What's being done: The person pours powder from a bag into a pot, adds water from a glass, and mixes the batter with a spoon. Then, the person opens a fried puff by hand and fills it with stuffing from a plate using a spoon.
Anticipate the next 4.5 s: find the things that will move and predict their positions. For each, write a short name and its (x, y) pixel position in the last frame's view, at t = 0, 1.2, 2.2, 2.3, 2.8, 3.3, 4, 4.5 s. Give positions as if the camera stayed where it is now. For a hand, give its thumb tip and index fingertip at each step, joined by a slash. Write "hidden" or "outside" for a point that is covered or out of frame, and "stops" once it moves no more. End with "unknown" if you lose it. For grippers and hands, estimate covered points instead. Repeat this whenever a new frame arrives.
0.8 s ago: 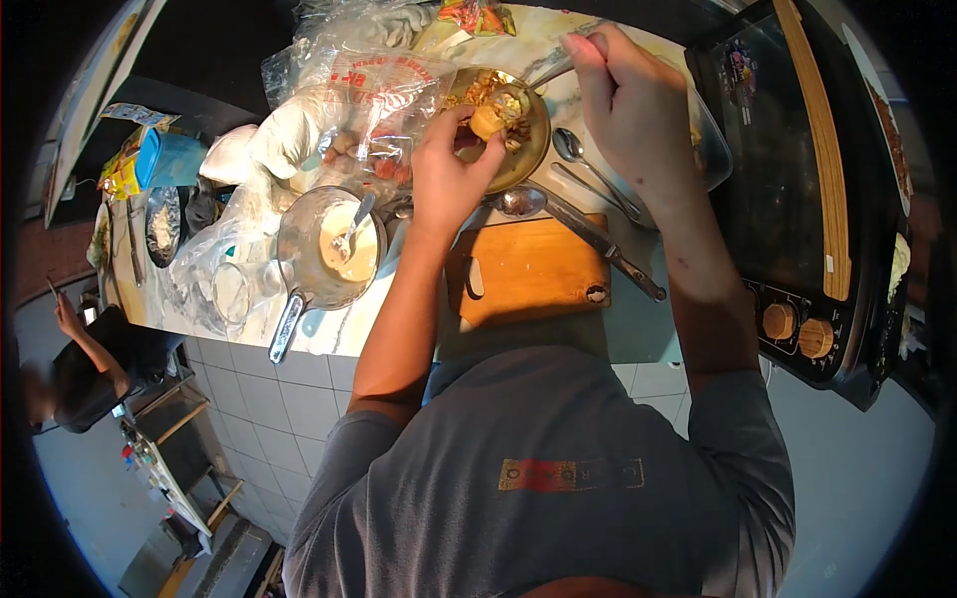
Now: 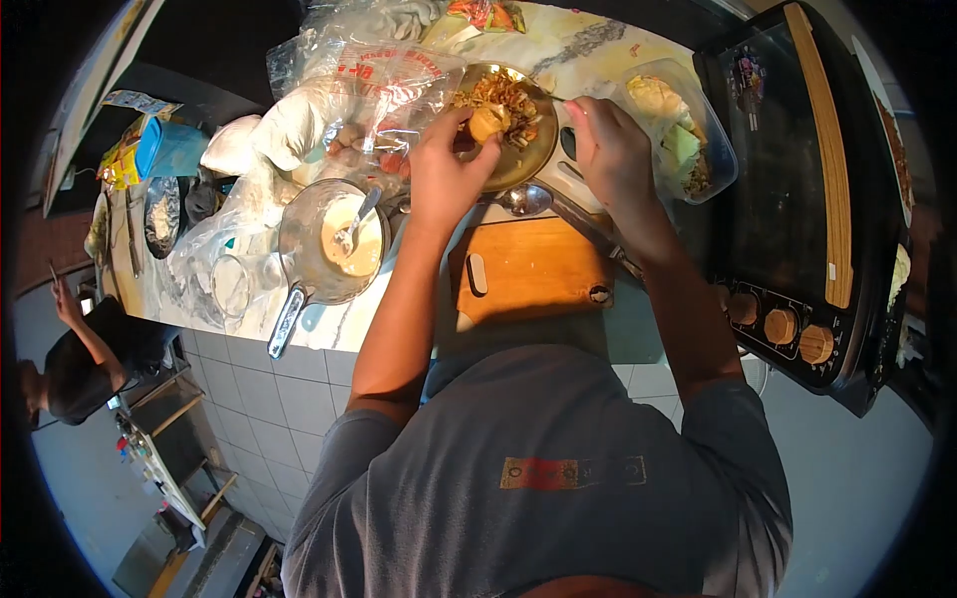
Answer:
golden fried puff: (486, 124) (467, 139) (496, 127) stops
metal spoon: (544, 94) (565, 92) (575, 85) (565, 85) (567, 77) (579, 74) (565, 77) (580, 76)
left hand: (493, 135)/(472, 109) (476, 154)/(453, 130) (504, 139)/(487, 112) stops
right hand: (563, 111)/(573, 106) (604, 72)/(604, 95) (621, 44)/(634, 66) (595, 43)/(615, 67) (599, 34)/(618, 57) (628, 32)/(641, 57) (610, 33)/(621, 51) (637, 32)/(642, 55)

